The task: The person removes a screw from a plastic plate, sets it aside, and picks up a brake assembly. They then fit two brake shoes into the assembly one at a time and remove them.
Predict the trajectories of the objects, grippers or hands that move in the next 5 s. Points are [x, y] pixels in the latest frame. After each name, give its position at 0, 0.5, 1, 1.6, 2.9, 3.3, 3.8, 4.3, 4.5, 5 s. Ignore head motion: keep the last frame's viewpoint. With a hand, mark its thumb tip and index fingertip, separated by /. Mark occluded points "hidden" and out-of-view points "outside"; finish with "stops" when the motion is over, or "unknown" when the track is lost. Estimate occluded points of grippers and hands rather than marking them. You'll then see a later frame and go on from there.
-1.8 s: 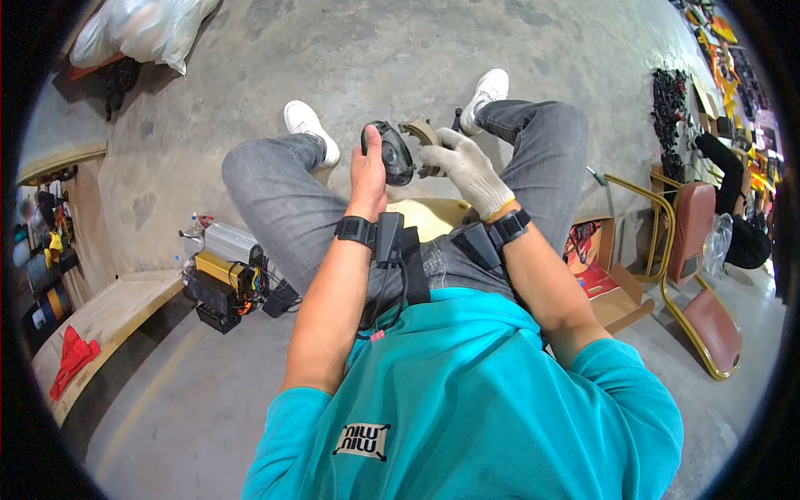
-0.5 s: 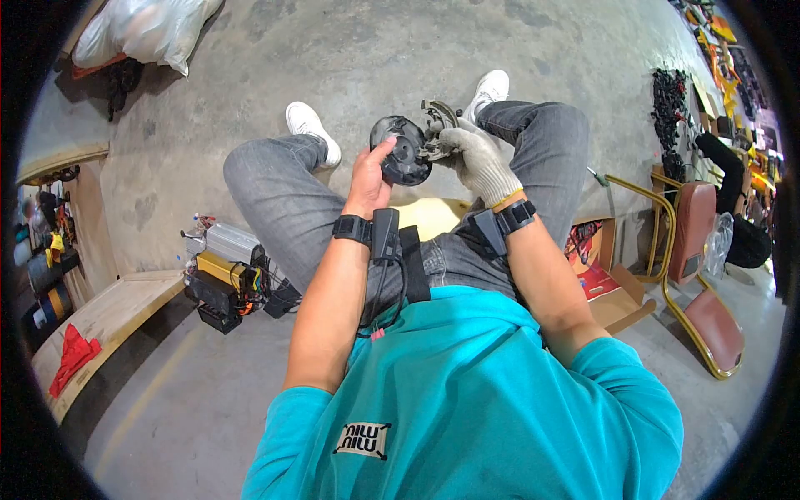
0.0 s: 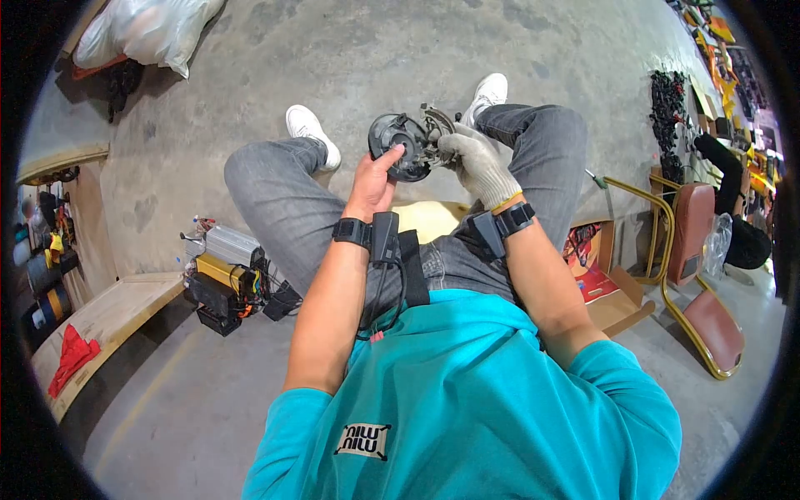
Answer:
round black brake backing plate: [400, 147] [399, 146] [399, 145] [393, 146] [381, 149] [384, 148] [388, 154] [394, 145] [403, 145] [422, 163]
pair of curved metal brake shoes: [439, 134] [439, 129] [430, 136] [427, 134] [457, 129] [452, 140] [446, 131] [430, 117] stops
left hand: [399, 146]/[402, 135] [403, 148]/[405, 134] [407, 149]/[408, 137] [404, 149]/[404, 138] [383, 149]/[380, 140] [388, 150]/[385, 141] [390, 156]/[387, 153] [396, 150]/[395, 139] [402, 149]/[404, 138] [428, 175]/[425, 152]
right hand: [443, 138]/[435, 134] [446, 137]/[436, 130] [439, 143]/[429, 135] [447, 121]/[433, 117] [457, 127]/[462, 134] [448, 143]/[452, 144] [452, 135]/[454, 138] [441, 105]/[440, 104] [433, 95]/[428, 93] [444, 138]/[448, 146]

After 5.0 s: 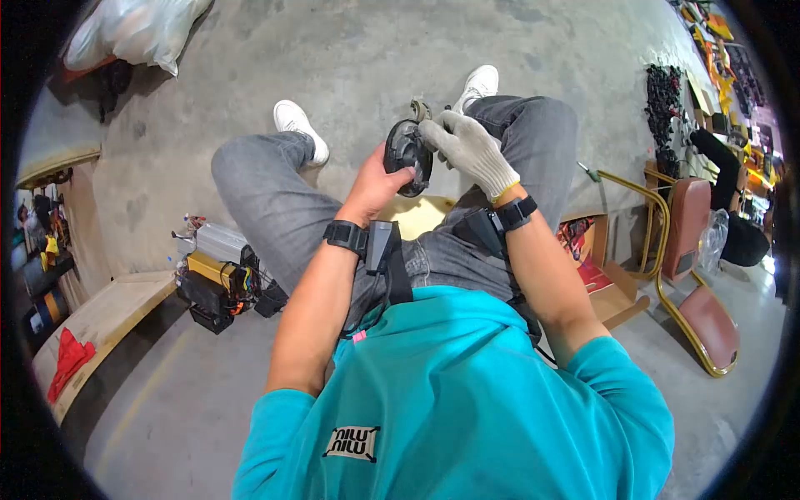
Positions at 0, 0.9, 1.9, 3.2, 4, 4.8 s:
round black brake backing plate: [408, 157] [396, 150] [386, 141] [404, 143] [394, 100] [414, 134]
left hand: [413, 170]/[410, 145] [400, 154]/[393, 134] [330, 124]/[376, 112] [343, 124]/[398, 122] [386, 131]/[421, 121] [336, 123]/[408, 122]
right hand: [429, 131]/[434, 139] [438, 120]/[436, 129] [450, 105]/[440, 104] [427, 119]/[416, 119] [430, 93]/[411, 84] [436, 105]/[422, 106]

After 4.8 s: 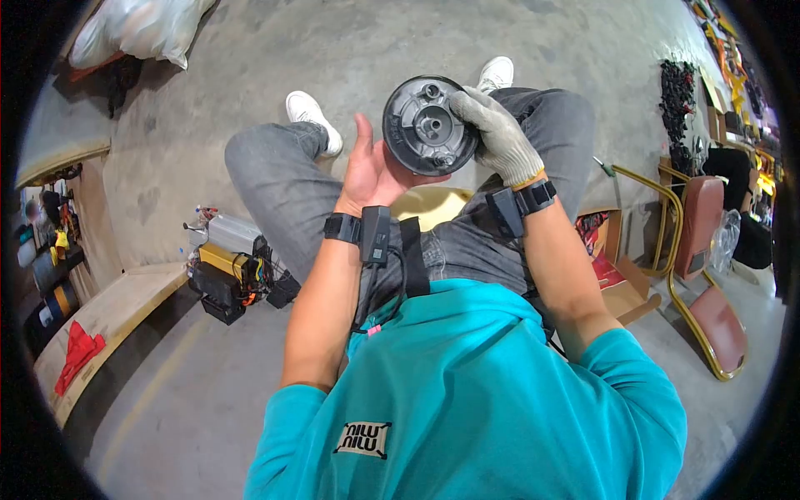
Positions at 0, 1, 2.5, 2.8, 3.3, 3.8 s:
round black brake backing plate: [431, 125] [422, 133] [415, 132] [415, 130] [421, 138] [408, 133]
left hand: [352, 113]/[425, 113] [355, 113]/[423, 107] [371, 109]/[412, 105] [368, 112]/[407, 107] [376, 111]/[414, 112] [374, 112]/[403, 114]
right hand: [454, 95]/[439, 96] [441, 109]/[434, 108] [446, 115]/[447, 118] [450, 116]/[449, 116] [448, 114]/[450, 108] [448, 115]/[443, 114]

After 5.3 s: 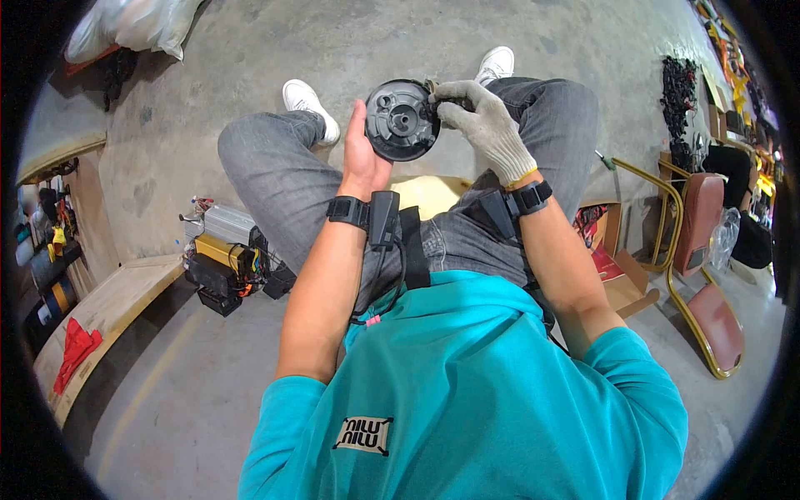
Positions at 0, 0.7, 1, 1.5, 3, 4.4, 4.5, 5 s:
round black brake backing plate: [402, 120] [400, 118] [385, 114] [373, 113] [293, 134] [366, 99] [365, 95] [374, 77]
left hand: [355, 101]/[395, 93] [363, 99]/[399, 97] [369, 100]/[402, 102] [383, 101]/[413, 112] [386, 101]/[413, 111] [385, 116]/[396, 105] [384, 117]/[391, 105] [393, 118]/[393, 102]
right hand: [445, 109]/[440, 96] [445, 112]/[442, 99] [444, 101]/[442, 93] [436, 101]/[435, 92] [421, 107]/[423, 99] [423, 139]/[428, 134] [433, 133]/[434, 130] [420, 132]/[420, 135]

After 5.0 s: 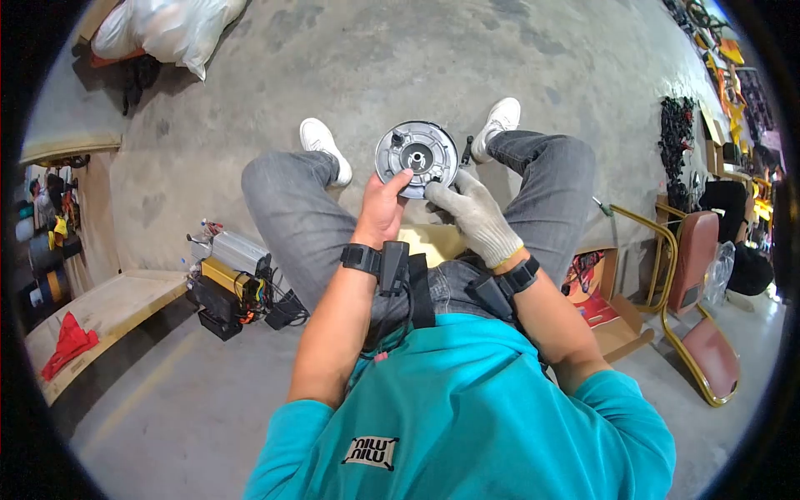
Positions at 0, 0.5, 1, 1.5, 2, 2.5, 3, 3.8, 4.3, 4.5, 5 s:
round black brake backing plate: [416, 159] [445, 168] [430, 169] [419, 135] [414, 118] [405, 120] [410, 124] stops
pair of curved metal brake shoes: [443, 137] [443, 137] [443, 137] [443, 137] [443, 137] [443, 137] [443, 137] [443, 137] [448, 136] [448, 126] [444, 153]
left hand: [409, 170]/[408, 154] [380, 157]/[386, 149] [398, 168]/[404, 166] [343, 128]/[335, 121] [348, 77]/[349, 76] [354, 77]/[359, 77] [357, 72]/[364, 73] [363, 69]/[369, 69] [372, 73]/[377, 71] [375, 71]/[379, 70] [375, 98]/[375, 93]
right hand: [434, 186]/[432, 188] [479, 174]/[465, 165] [460, 146]/[458, 155] [444, 144]/[444, 152] [430, 126]/[430, 129] [421, 126]/[423, 130] [431, 124]/[436, 131] [441, 147]/[458, 153] [443, 148]/[453, 149] [446, 137]/[446, 139] [422, 160]/[417, 154]

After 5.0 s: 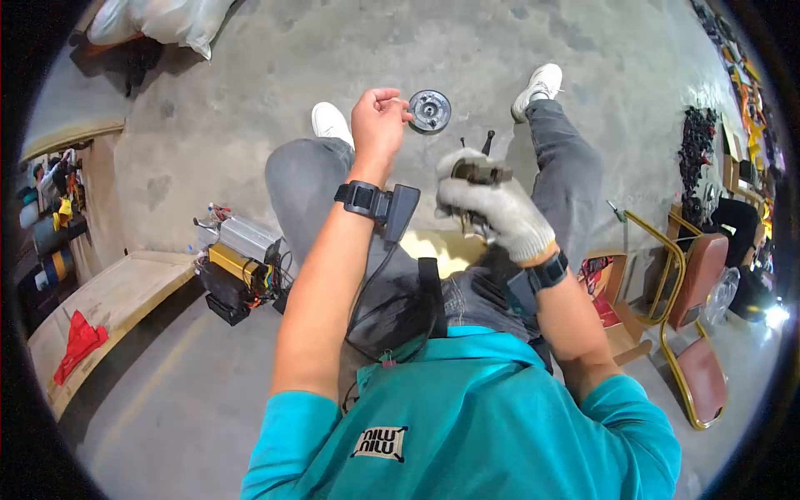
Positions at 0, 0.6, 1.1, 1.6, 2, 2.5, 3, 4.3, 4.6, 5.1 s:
pair of curved metal brake shoes: [476, 194] [458, 262] [450, 270] [452, 258] [442, 262] [451, 261] [461, 188] [445, 183] stops
left hand: [396, 99]/[397, 92] [413, 102]/[417, 92] [464, 97]/[470, 91] [390, 127]/[395, 117] [398, 135]/[400, 129] [407, 122]/[414, 115] [452, 189]/[452, 179] [412, 175]/[426, 169] stops
right hand: [448, 186]/[442, 175] [433, 257]/[426, 220] [429, 275]/[422, 237] [436, 254]/[426, 230] [422, 263]/[416, 237] [433, 252]/[426, 235] [456, 189]/[469, 173] [468, 189]/[465, 166] [472, 186]/[462, 168] [473, 184]/[463, 170]

